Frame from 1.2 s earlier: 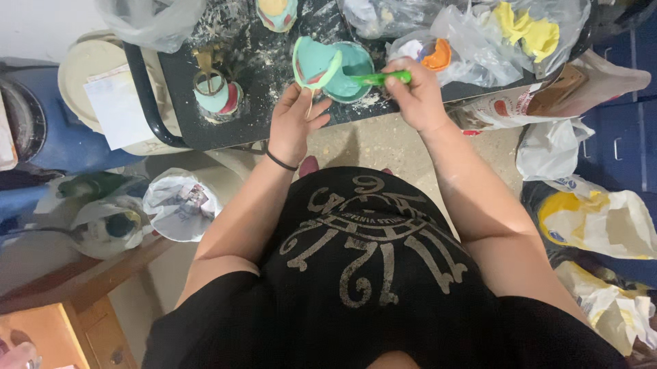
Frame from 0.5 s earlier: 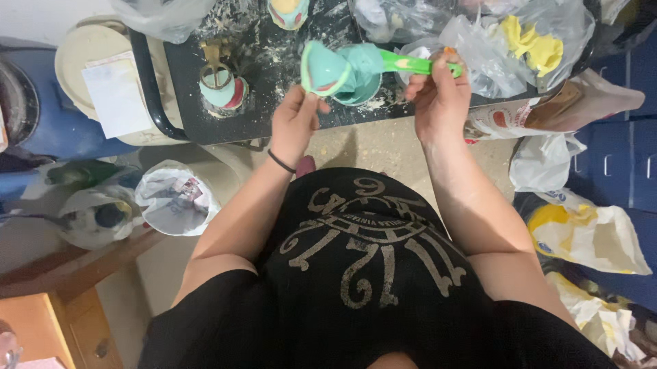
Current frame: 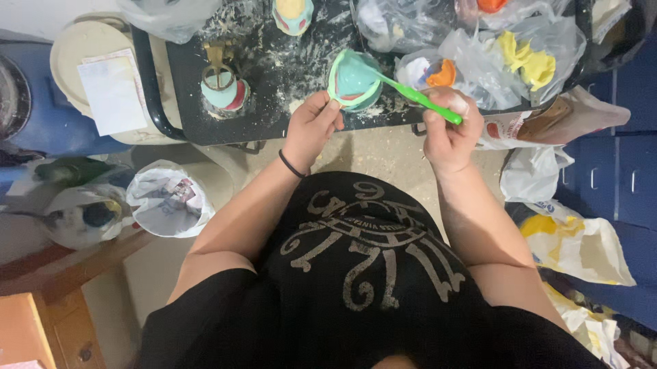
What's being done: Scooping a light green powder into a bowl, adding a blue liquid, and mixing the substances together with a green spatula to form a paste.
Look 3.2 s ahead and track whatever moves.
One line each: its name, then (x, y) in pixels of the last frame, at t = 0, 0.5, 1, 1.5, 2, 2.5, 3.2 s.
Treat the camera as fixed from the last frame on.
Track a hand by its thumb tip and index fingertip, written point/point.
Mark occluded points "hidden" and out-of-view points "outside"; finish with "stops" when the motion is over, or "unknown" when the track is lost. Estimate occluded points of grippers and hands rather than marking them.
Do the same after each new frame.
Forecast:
green spatula: (411, 93) (412, 92) (410, 91) (381, 96) (390, 100) (404, 86) (418, 96)
light green mold with teal paste: (353, 79) (354, 76) (351, 76) (327, 66) (321, 65) (349, 72) (353, 76)
left hand: (331, 99)/(341, 106) (332, 97)/(340, 106) (331, 97)/(340, 104) (315, 91)/(321, 85) (311, 89)/(318, 82) (330, 97)/(339, 107) (332, 99)/(340, 107)
right hand: (423, 105)/(426, 98) (428, 101)/(432, 91) (427, 97)/(431, 88) (387, 102)/(384, 94) (415, 93)/(406, 94) (416, 97)/(418, 87) (424, 108)/(427, 96)

